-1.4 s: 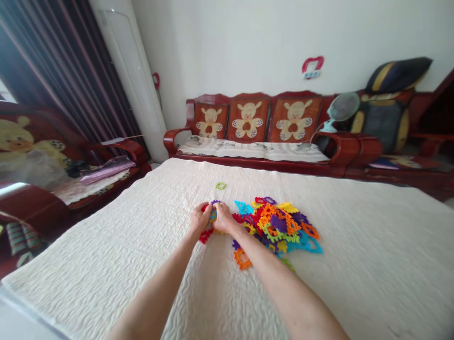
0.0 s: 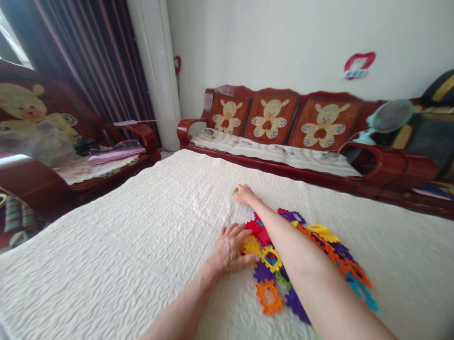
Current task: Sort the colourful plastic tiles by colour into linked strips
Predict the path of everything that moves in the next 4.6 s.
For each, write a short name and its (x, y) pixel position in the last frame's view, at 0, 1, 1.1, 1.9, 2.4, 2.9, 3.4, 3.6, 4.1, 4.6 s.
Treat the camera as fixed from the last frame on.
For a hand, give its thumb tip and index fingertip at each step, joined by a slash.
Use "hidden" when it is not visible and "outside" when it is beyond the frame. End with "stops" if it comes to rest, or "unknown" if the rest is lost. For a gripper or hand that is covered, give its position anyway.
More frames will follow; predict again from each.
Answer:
pile of colourful plastic tiles: (302, 260) (298, 260) (298, 264) (296, 243) (293, 241) (294, 241) (294, 241) (296, 241) (300, 244) (292, 238)
left hand: (258, 259)/(255, 232) (273, 307)/(266, 264) (273, 308)/(266, 265) (274, 264)/(270, 241) (270, 257)/(268, 243) (270, 255)/(269, 242) (270, 254)/(269, 241) (270, 253)/(269, 241) (269, 248)/(268, 242) (266, 247)/(266, 241)
right hand: (236, 195)/(234, 190) (342, 333)/(350, 274) (334, 332)/(344, 271) (307, 275)/(323, 252) (306, 270)/(321, 250) (307, 272)/(322, 251) (309, 271)/(323, 250) (310, 272)/(323, 250) (330, 277)/(333, 254) (294, 253)/(296, 236)

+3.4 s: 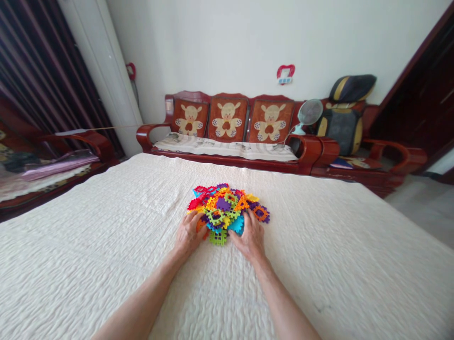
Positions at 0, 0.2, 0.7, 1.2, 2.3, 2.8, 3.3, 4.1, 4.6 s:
pile of colourful plastic tiles: (224, 211) (224, 210) (223, 210) (218, 206) (217, 212) (216, 212) (217, 212) (210, 214) (213, 220)
left hand: (205, 224)/(205, 215) (204, 223)/(205, 214) (200, 218)/(203, 215) (199, 218)/(202, 215) (198, 195)/(202, 196) (199, 196)/(203, 196) (196, 193)/(199, 194) (195, 191)/(196, 191) (195, 192)/(196, 191)
right hand: (233, 229)/(243, 212) (232, 229)/(241, 211) (235, 225)/(237, 209) (216, 216)/(219, 204) (232, 203)/(234, 196) (229, 201)/(230, 201) (230, 200)/(234, 194) (206, 212)/(209, 204) (244, 204)/(240, 200)

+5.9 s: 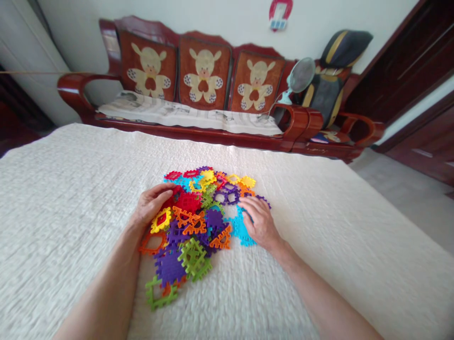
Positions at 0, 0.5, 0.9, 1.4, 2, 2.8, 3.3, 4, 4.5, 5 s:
purple triangular tile: hidden hidden hidden hidden hidden (241, 210) (287, 211) (282, 213) stops
purple triangular tile: hidden hidden hidden hidden hidden hidden hidden hidden (213, 243) (286, 201)
right hand: (243, 213)/(235, 205) (234, 229)/(228, 218) (239, 238)/(226, 229) (209, 243)/(198, 238) (208, 243)/(195, 240) (245, 208)/(240, 194) (289, 202)/(284, 201) (205, 262)/(190, 251) (226, 244)/(214, 236) (294, 202)/(289, 199)

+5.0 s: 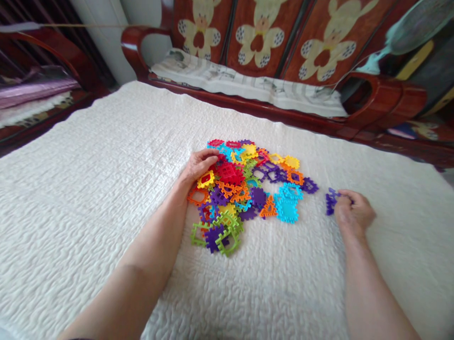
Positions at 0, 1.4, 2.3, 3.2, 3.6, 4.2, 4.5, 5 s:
pile of colourful plastic tiles: (238, 188) (237, 188) (238, 186) (236, 187) (235, 188) (237, 193) (238, 196) (235, 198)
left hand: (218, 158)/(220, 155) (219, 157)/(221, 154) (218, 157)/(221, 154) (218, 158)/(221, 155) (218, 159)/(221, 155) (215, 153)/(218, 152) (212, 149)/(215, 149) (212, 149)/(214, 149)
right hand: (345, 199)/(339, 194) (245, 205)/(237, 193) (237, 216)/(219, 207) (225, 253)/(218, 225) (241, 230)/(240, 233) (244, 180)/(242, 163) (230, 190)/(227, 177) (227, 207)/(224, 205)

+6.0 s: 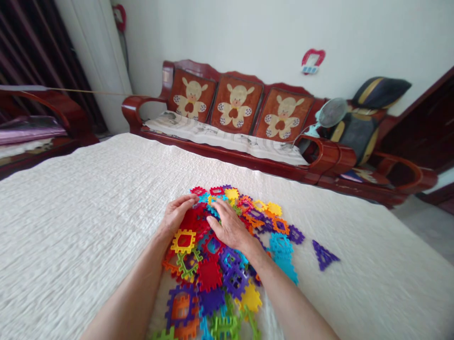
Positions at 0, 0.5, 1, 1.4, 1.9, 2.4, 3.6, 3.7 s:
right hand: (210, 217)/(210, 203) (197, 230)/(194, 209) (225, 211)/(234, 199) (238, 210)/(236, 198) (276, 267)/(271, 249) (277, 270)/(275, 250) (260, 284)/(254, 272) (260, 285)/(255, 274)

